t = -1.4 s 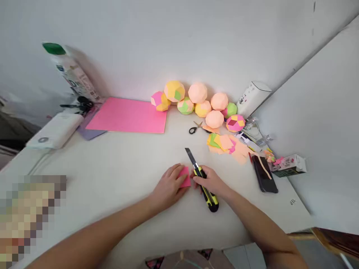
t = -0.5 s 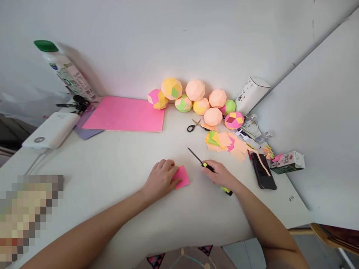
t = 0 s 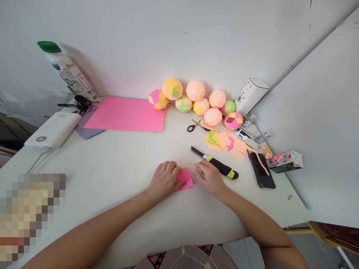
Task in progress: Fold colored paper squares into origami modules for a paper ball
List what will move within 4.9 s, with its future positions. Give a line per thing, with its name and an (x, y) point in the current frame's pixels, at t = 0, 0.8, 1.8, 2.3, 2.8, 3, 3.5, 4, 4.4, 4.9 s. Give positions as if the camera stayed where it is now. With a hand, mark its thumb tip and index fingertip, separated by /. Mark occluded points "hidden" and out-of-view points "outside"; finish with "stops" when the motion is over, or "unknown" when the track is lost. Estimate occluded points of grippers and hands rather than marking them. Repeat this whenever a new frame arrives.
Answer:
small stack of folded pink, green and orange paper: (183, 179) (184, 180) (183, 169) (180, 171) (180, 173) (181, 174) (182, 174) (185, 171) stops
left hand: (182, 178)/(178, 171) (186, 181)/(178, 177) (179, 174)/(180, 158) (178, 174)/(181, 160) (179, 175)/(184, 165) (180, 177)/(184, 168) (177, 176)/(186, 163) (177, 172)/(181, 158) (182, 174)/(185, 179) (185, 179)/(183, 176)
right hand: (196, 169)/(194, 167) (187, 182)/(184, 174) (188, 170)/(187, 168) (188, 173)/(180, 165) (188, 175)/(180, 166) (188, 175)/(179, 170) (189, 177)/(179, 171) (190, 167)/(183, 162) (185, 165)/(178, 158) (209, 163)/(206, 159)

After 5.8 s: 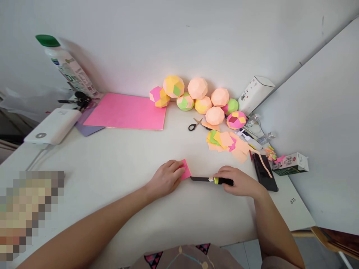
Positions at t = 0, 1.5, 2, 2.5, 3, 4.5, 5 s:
black and yellow-green utility knife: (219, 181) (219, 181) (217, 183) (217, 184) (216, 185) (209, 194) (208, 191)
right hand: (226, 184)/(210, 179) (227, 184)/(210, 178) (226, 186)/(209, 180) (225, 187)/(209, 181) (224, 188)/(209, 182) (211, 196)/(203, 185) (210, 193)/(203, 181)

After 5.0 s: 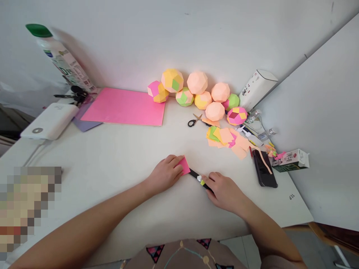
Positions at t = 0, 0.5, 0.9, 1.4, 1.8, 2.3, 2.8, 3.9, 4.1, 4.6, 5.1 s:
black and yellow-green utility knife: (207, 187) (207, 183) (207, 181) (204, 177) (203, 176) (202, 174) (216, 169) (217, 177) stops
left hand: (181, 170)/(178, 173) (181, 169)/(179, 173) (181, 169)/(179, 173) (182, 170)/(179, 173) (182, 170)/(179, 174) (182, 170)/(179, 174) (186, 177)/(180, 172) (183, 173)/(182, 167) stops
right hand: (209, 189)/(202, 177) (208, 184)/(200, 173) (207, 183)/(200, 171) (205, 179)/(198, 167) (204, 178)/(198, 166) (203, 177)/(197, 165) (221, 172)/(208, 164) (223, 180)/(208, 174) stops

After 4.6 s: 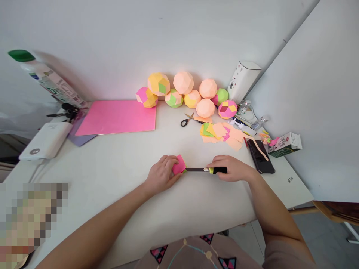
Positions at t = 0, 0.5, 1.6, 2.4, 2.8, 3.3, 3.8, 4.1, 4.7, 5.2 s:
black and yellow-green utility knife: (213, 170) (215, 170) (215, 173) (214, 173) (214, 173) (214, 173) (214, 173) (214, 173) (214, 173) (211, 179)
right hand: (221, 172)/(205, 169) (222, 172)/(206, 169) (222, 176)/(206, 173) (222, 175)/(206, 172) (221, 175)/(205, 172) (222, 175)/(206, 173) (221, 175)/(205, 172) (221, 175)/(206, 173) (221, 175)/(206, 173) (216, 182)/(204, 176)

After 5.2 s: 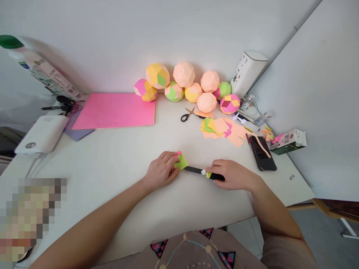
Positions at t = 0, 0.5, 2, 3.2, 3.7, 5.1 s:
black and yellow-green utility knife: (211, 176) (206, 180) (203, 176) (199, 168) (199, 168) (213, 166)
right hand: (216, 179)/(204, 173) (209, 183)/(200, 173) (205, 177)/(197, 167) (200, 170)/(194, 160) (199, 169)/(193, 159) (219, 168)/(204, 165)

